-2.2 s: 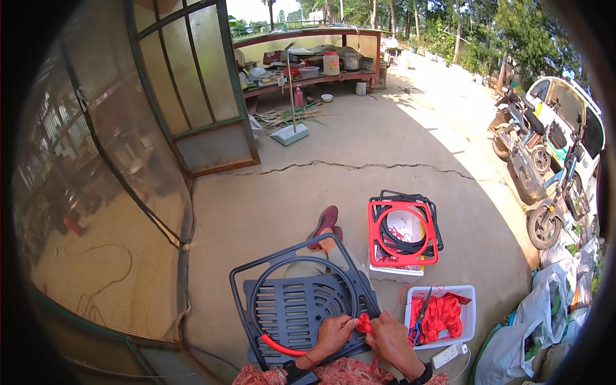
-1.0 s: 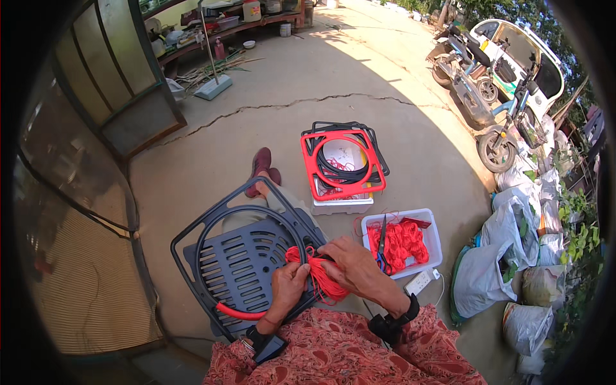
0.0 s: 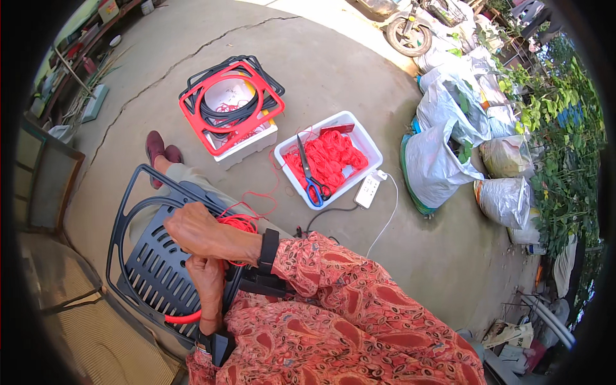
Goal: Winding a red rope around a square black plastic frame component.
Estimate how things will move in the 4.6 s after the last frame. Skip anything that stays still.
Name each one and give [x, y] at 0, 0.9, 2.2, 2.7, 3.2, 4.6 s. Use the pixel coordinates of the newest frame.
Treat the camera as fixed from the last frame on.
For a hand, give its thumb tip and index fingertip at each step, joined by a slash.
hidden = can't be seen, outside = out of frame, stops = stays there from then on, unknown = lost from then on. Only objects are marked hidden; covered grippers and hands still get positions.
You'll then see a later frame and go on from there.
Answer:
red rope bundle: [236, 227] [159, 222] [273, 206] [210, 228] [210, 229] [160, 231]
square black plastic frame with ring: [173, 255] [173, 255] [169, 258] [160, 263] [166, 257] [177, 256]
left hand: [212, 246]/[222, 260] [223, 237]/[229, 248] [214, 235]/[226, 243] [223, 238]/[227, 253] [230, 240]/[232, 252] [229, 234]/[232, 245]
right hand: [181, 233]/[182, 229] [137, 195]/[139, 203] [272, 215]/[265, 189] [227, 238]/[222, 225] [235, 241]/[216, 216] [164, 244]/[162, 232]

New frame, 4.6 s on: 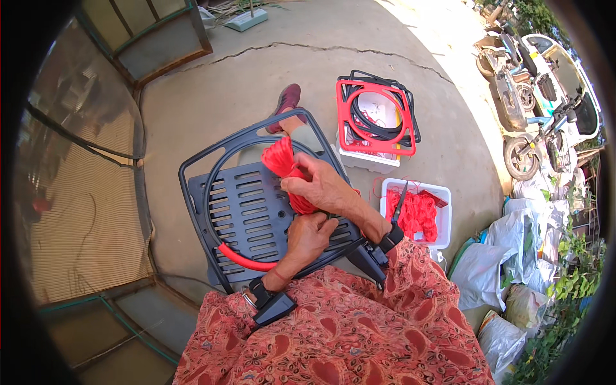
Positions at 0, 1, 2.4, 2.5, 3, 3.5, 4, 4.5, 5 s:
red rope bundle: [291, 173] [480, 258] [326, 213] [331, 218] [293, 191] [433, 191] [480, 272] [360, 218] [320, 193]
left hand: [334, 220]/[326, 228] [328, 207]/[332, 220] [336, 218]/[330, 222] [337, 220]/[330, 226] [328, 217]/[325, 228] [330, 216]/[325, 231] [332, 210]/[336, 220] [335, 215]/[333, 229] [334, 212]/[328, 222]
right hand: [286, 186]/[291, 175] [478, 248]/[480, 246] [323, 203]/[324, 190] [318, 201]/[323, 191] [297, 199]/[303, 181] [437, 163]/[431, 173] [479, 261]/[480, 262] [367, 234]/[369, 212] [339, 214]/[336, 184]

